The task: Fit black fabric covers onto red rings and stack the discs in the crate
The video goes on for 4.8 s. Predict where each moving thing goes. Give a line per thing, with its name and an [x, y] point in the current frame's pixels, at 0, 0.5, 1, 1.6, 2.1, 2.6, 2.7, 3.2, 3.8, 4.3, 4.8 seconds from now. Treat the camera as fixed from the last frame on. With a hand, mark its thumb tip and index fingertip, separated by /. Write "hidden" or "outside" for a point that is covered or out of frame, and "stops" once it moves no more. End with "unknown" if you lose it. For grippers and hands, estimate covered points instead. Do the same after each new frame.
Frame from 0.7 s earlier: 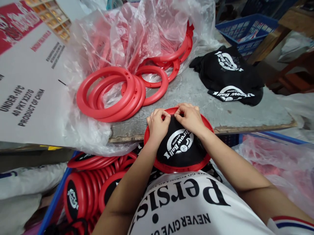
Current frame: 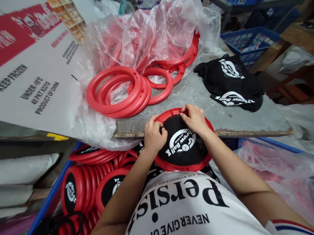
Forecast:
left hand: [161, 127]/[164, 126] [170, 124]/[169, 119] [173, 125]/[177, 120] [179, 119]/[177, 119] [175, 116]/[175, 116] [173, 114]/[175, 116] [173, 114]/[175, 117] [173, 114]/[175, 117] [174, 122]/[173, 122] [169, 117]/[170, 119] [168, 116]/[170, 119]
right hand: [182, 113]/[181, 112] [192, 114]/[193, 112] [196, 119]/[196, 118] [197, 119]/[197, 118] [182, 113]/[181, 112] [181, 114]/[180, 115] [181, 114]/[181, 115] [182, 113]/[182, 116] [182, 114]/[181, 113] [176, 116]/[174, 116] [175, 114]/[176, 117]

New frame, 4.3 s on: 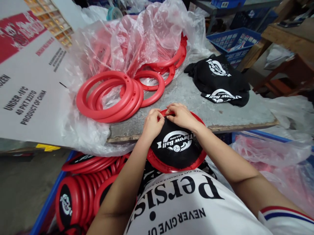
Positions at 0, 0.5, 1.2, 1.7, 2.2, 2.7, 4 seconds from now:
left hand: [162, 118]/[163, 120] [161, 117]/[163, 120] [161, 117]/[162, 120] [160, 117]/[162, 119] [163, 125]/[161, 124] [158, 122]/[159, 123] [158, 129]/[158, 127]

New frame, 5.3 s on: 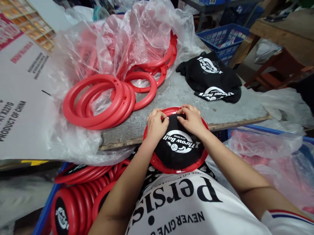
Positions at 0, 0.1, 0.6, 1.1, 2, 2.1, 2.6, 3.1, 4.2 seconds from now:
left hand: [166, 118]/[166, 120] [165, 117]/[166, 119] [164, 117]/[165, 119] [163, 117]/[164, 120] [162, 123]/[163, 123] [161, 122]/[162, 123] [159, 120]/[161, 121] [159, 120]/[161, 121] [163, 120]/[165, 119]
right hand: [178, 117]/[176, 115] [177, 115]/[175, 113] [171, 115]/[171, 116] [171, 114]/[172, 116] [172, 115]/[170, 115] [170, 116]/[167, 115] [164, 117]/[165, 119] [165, 117]/[165, 119] [170, 116]/[167, 114]

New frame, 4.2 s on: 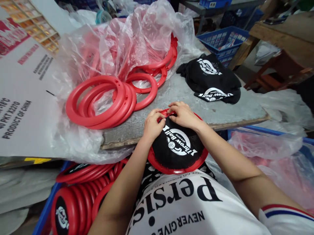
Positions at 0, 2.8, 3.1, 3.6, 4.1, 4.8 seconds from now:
red ring with black fabric cover: [177, 142] [171, 148] [175, 144] [173, 141] [175, 144] [175, 143]
right hand: [171, 116]/[168, 114] [158, 124]/[148, 113] [166, 113]/[165, 109] [175, 108]/[175, 104] [179, 113]/[180, 108] [171, 110]/[171, 112]

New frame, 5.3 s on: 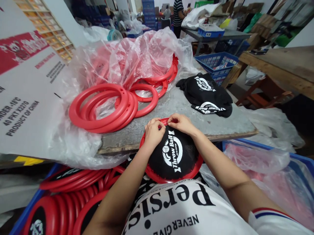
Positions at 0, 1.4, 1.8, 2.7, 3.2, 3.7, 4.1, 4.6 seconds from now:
left hand: [163, 127]/[164, 128] [159, 123]/[161, 125] [157, 132]/[160, 130] [161, 130]/[161, 131] [159, 128]/[161, 130] [158, 127]/[160, 129] [157, 127]/[159, 128] [160, 129]/[160, 131]

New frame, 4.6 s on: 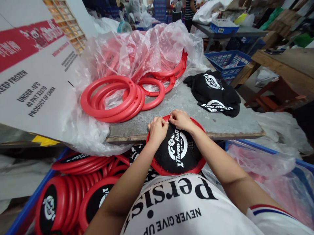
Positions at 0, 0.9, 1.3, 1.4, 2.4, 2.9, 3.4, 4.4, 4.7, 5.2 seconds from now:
left hand: [165, 123]/[165, 125] [160, 130]/[163, 127] [165, 131]/[166, 131] [166, 131]/[167, 131] [162, 124]/[164, 126] [161, 124]/[163, 126] [165, 132]/[164, 132] [161, 127]/[162, 129] stops

